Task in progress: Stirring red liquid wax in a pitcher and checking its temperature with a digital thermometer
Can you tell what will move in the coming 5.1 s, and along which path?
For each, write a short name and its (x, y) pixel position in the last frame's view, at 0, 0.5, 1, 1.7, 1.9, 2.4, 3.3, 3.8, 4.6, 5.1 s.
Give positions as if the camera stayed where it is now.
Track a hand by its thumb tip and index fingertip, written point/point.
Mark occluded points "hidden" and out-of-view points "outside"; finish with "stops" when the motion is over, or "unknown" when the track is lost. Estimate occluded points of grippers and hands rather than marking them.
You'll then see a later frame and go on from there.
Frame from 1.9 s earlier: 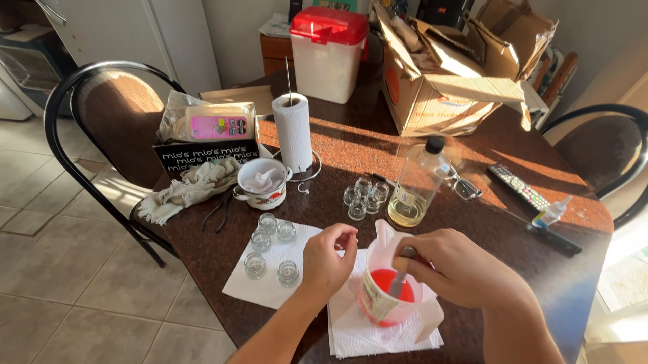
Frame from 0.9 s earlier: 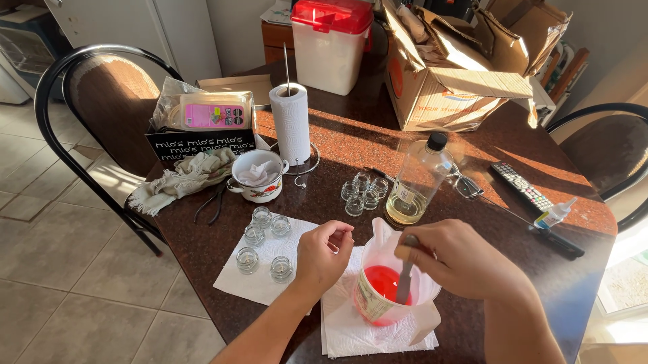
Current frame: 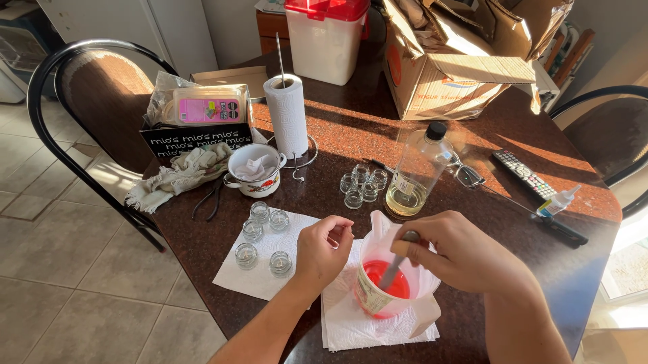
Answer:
metal stirring knife: (395, 264) (410, 259) (408, 248) (400, 272) (395, 247) (384, 260) (392, 270) (399, 276) (384, 256) (402, 255)
right hand: (396, 247)/(401, 263) (409, 240)/(413, 249) (407, 232)/(414, 239) (391, 258)/(399, 270) (394, 234)/(400, 237) (380, 252)/(386, 259) (386, 257)/(392, 268) (392, 265)/(400, 269) (384, 253)/(383, 253) (394, 247)/(397, 252)

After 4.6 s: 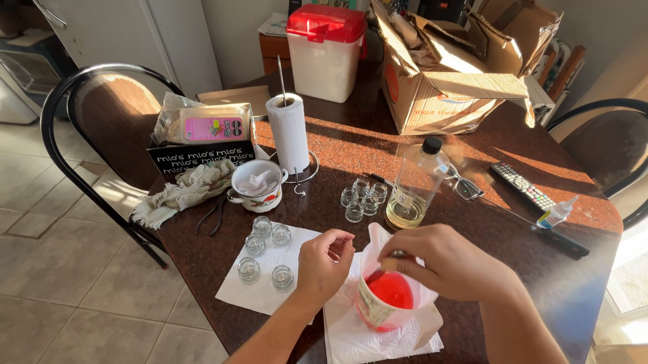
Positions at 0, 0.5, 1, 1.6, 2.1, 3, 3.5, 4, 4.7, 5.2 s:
metal stirring knife: (383, 269) (400, 268) (403, 266) (395, 282) (393, 282) (388, 272) (388, 271) (386, 271) (386, 274) (390, 275)
black digital probe thermometer: (549, 235) (549, 235) (549, 235) (549, 235) (549, 235) (576, 247) (566, 224) (415, 241) (396, 250) (396, 254)
left hand: (349, 245)/(353, 241) (348, 245)/(354, 241) (349, 246)/(354, 241) (406, 261)/(414, 238) (407, 260)/(397, 258) (404, 244)/(403, 242) (400, 249)/(427, 247) (403, 238)/(414, 243) (405, 248)/(400, 238) (399, 257)/(395, 247)
right hand: (382, 266)/(381, 266) (392, 260)/(396, 265) (393, 252)/(399, 259) (395, 276)/(396, 277) (397, 283)/(414, 277) (599, 261)/(601, 249) (612, 198)/(623, 186) (423, 225)/(415, 215) (411, 250)/(405, 230) (402, 233)/(402, 224)

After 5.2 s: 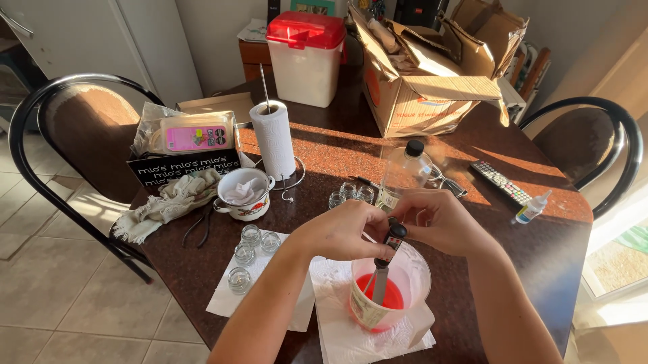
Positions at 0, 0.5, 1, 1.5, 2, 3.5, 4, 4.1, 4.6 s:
metal stirring knife: (382, 273) (406, 270) (412, 258) (394, 251) (394, 260) (400, 254) (402, 272) (412, 264) (391, 257)
black digital probe thermometer: (386, 253) (373, 244) (381, 251) (376, 248) stops
left hand: (389, 255)/(385, 245) (376, 238)/(394, 218) (393, 217)/(402, 224) (389, 216)/(374, 229) (389, 219)/(376, 233) (385, 224)/(375, 234) stops
right hand: (391, 232)/(391, 223) (403, 250)/(409, 260) (405, 235)/(423, 247) (399, 236)/(404, 242) (398, 246)/(404, 258) (400, 234)/(410, 248) (402, 255)/(408, 264) (404, 245)/(414, 253) (399, 245)/(400, 252)

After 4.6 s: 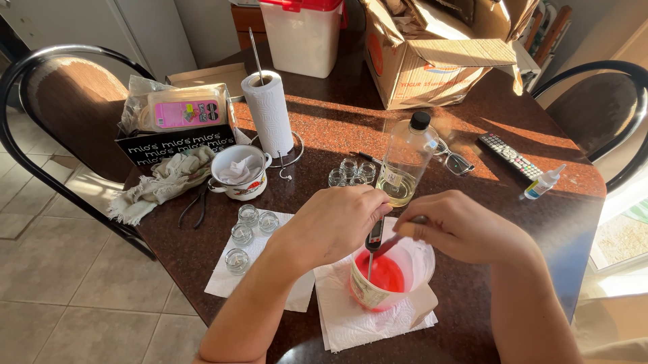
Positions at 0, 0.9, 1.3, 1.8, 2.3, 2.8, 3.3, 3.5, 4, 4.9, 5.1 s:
metal stirring knife: (392, 242) (410, 249) (403, 244) (395, 254) (412, 263) (418, 259) (407, 248) (403, 263) (414, 252) (416, 256) (406, 273)
right hand: (401, 229)/(402, 236) (409, 228)/(416, 236) (407, 232)/(405, 233) (401, 238)/(407, 253) (408, 241)/(416, 258) (410, 242)/(420, 252) (405, 232)/(408, 238) (406, 249)/(405, 262) (409, 235)/(417, 243) (405, 240)/(425, 252) (404, 264)/(399, 273)

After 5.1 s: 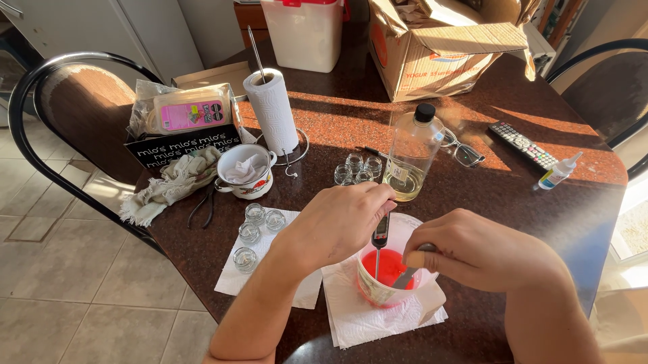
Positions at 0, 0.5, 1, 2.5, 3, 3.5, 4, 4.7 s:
metal stirring knife: (410, 271) (404, 255) (405, 261) (421, 266) (421, 255) (401, 240) (421, 258) (422, 268)
right hand: (408, 262)/(404, 270) (406, 240)/(408, 253) (411, 249)/(404, 258) (415, 256)/(420, 264) (415, 242)/(426, 248) (410, 239)/(399, 244) (416, 246)/(428, 252) (416, 257)/(420, 264)

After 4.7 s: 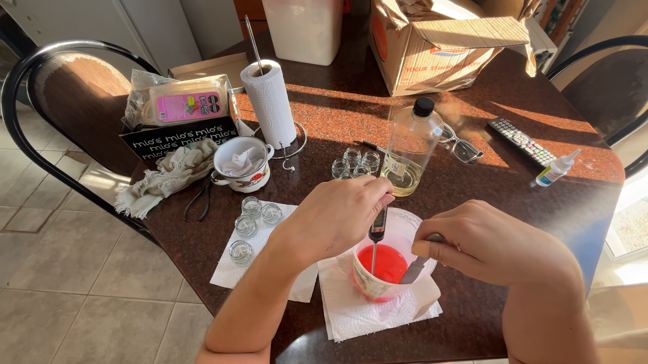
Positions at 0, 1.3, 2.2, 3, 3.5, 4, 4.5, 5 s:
metal stirring knife: (419, 262) (417, 248) (419, 249) (398, 229) (418, 259) (412, 257) (419, 255) (390, 236)
right hand: (413, 252)/(417, 258) (406, 238)/(422, 251) (410, 234)/(428, 241) (403, 219)/(404, 221) (407, 246)/(424, 253) (412, 243)/(412, 256) (407, 238)/(429, 246) (398, 231)/(393, 235)

